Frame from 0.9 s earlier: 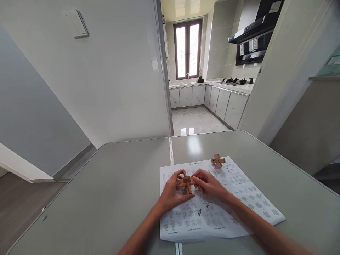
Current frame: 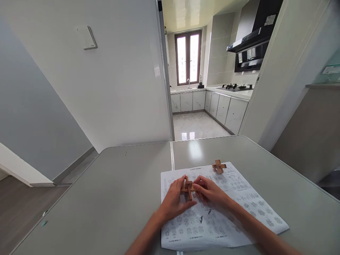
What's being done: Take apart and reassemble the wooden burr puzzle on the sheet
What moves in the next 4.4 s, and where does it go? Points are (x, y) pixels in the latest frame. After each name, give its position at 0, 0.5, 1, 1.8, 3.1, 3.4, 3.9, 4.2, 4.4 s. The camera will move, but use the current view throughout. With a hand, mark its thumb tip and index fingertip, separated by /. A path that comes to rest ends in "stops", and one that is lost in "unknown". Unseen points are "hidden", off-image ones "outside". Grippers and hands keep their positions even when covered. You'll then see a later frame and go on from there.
flat reddish wooden puzzle piece: (189, 190) (191, 194) (194, 201) (194, 194) (193, 193) stops
flat reddish wooden puzzle piece: (187, 184) (185, 189) hidden hidden (180, 179) (180, 180) (186, 185) (188, 187) (190, 187)
flat reddish wooden puzzle piece: (184, 190) (185, 194) hidden hidden (176, 178) (176, 179) (179, 181) stops
left hand: (195, 205)/(188, 176) (199, 217)/(191, 181) (191, 196)/(196, 184) (191, 194)/(195, 192) (178, 175)/(179, 180) (178, 176)/(179, 178) (184, 180)/(186, 179) (186, 181)/(187, 180) (183, 179)/(186, 183)
right hand: (194, 183)/(196, 188) (192, 185)/(190, 186) (191, 187)/(189, 189) (194, 186)/(190, 182) (192, 205)/(187, 178) (192, 202)/(186, 181) (187, 202)/(189, 171) (190, 196)/(189, 174) (191, 197)/(189, 175)

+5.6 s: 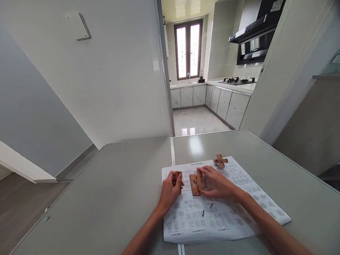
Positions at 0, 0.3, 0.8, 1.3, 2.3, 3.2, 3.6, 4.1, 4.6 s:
flat reddish wooden puzzle piece: (194, 185) (194, 185) (188, 186) (184, 187) hidden (168, 176) stops
flat reddish wooden puzzle piece: (200, 181) (201, 183) (194, 186) (190, 187) hidden (172, 172) stops
flat reddish wooden puzzle piece: (178, 179) (179, 185) (178, 187) (177, 184) hidden (163, 181) stops
left hand: (183, 174)/(181, 181) (183, 175)/(181, 184) (180, 177)/(179, 179) (181, 180)/(181, 178) (178, 175)/(173, 167) (191, 193)/(194, 187) stops
right hand: (203, 191)/(195, 170) (204, 193)/(195, 174) (198, 198)/(189, 177) (193, 200)/(187, 180) (193, 189)/(189, 174) (196, 182)/(193, 186) (195, 183)/(193, 185) (196, 182)/(193, 185) (203, 169)/(205, 159)

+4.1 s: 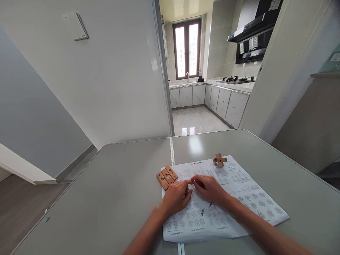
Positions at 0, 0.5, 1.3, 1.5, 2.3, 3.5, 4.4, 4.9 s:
pale notched wooden puzzle block: (219, 160) (219, 160) (219, 159) (218, 159) (195, 166) (189, 181) (193, 192) (194, 191)
pale notched wooden puzzle block: hidden hidden hidden hidden hidden (188, 181) (194, 190) (194, 189)
left hand: (190, 192)/(193, 186) (190, 192)/(193, 186) (190, 192)/(193, 186) (190, 192)/(193, 187) (190, 188)/(191, 182) (195, 191)/(187, 173) (202, 206)/(195, 182) (202, 203)/(194, 181)
right hand: (195, 182)/(192, 184) (202, 169)/(204, 159) (206, 166)/(215, 155) (206, 166)/(213, 155) (198, 171)/(199, 170) (196, 182)/(192, 182) (197, 198)/(196, 195) (196, 193)/(199, 190)

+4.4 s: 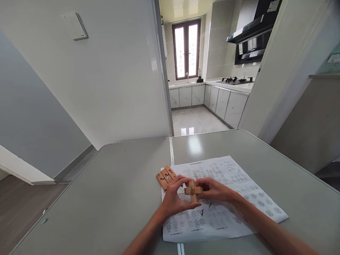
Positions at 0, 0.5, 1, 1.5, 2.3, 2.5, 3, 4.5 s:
pale notched wooden puzzle block: (193, 193) (193, 192) (193, 191) (195, 192) (194, 187) (193, 186) (193, 186) (205, 187)
pale notched wooden puzzle block: (193, 191) (193, 189) (193, 188) (190, 186) (185, 174) (180, 170) (182, 173) (195, 185)
pale notched wooden puzzle block: hidden hidden hidden hidden (180, 178) (181, 177) (184, 179) (186, 190)
left hand: (202, 206)/(195, 183) (201, 203)/(193, 181) (201, 201)/(193, 179) (201, 201)/(194, 179) (182, 175)/(187, 183) (177, 171)/(182, 176) (179, 172)/(184, 178) (187, 179)/(185, 188)
right hand: (196, 198)/(196, 195) (195, 194)/(199, 190) (196, 193)/(197, 190) (197, 193)/(195, 180) (190, 189)/(189, 181) (191, 190)/(189, 182) (191, 193)/(189, 181) (199, 170)/(204, 180)

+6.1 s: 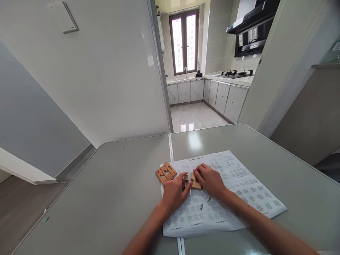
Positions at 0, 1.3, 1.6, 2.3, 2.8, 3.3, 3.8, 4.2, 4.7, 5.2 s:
pale notched wooden puzzle block: (198, 184) (193, 183) (190, 179) (170, 167) stops
pale notched wooden puzzle block: (193, 181) (189, 184) (186, 181) (167, 170) stops
pale notched wooden puzzle block: (186, 180) (185, 186) (182, 183) (164, 173) stops
left hand: (191, 183)/(188, 174) (198, 195)/(191, 172) (195, 189)/(186, 171) (173, 170)/(164, 164) (184, 179)/(184, 173) (192, 192)/(194, 192) stops

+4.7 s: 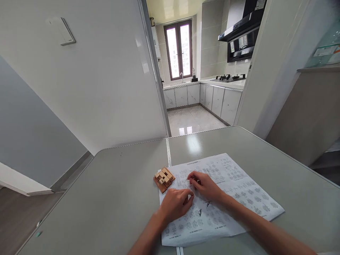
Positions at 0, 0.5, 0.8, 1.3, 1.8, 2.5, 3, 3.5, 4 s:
pale notched wooden puzzle block: (168, 174) (168, 174) (168, 174) (168, 174) (168, 174) (168, 174) (169, 175) (171, 175) (179, 185)
left hand: (192, 197)/(193, 198) (191, 197)/(193, 198) (192, 197)/(193, 198) (192, 197)/(193, 198) (192, 196)/(193, 197) (180, 185)/(182, 186) (175, 180)/(164, 165) (178, 182)/(167, 166) (188, 194)/(181, 171)

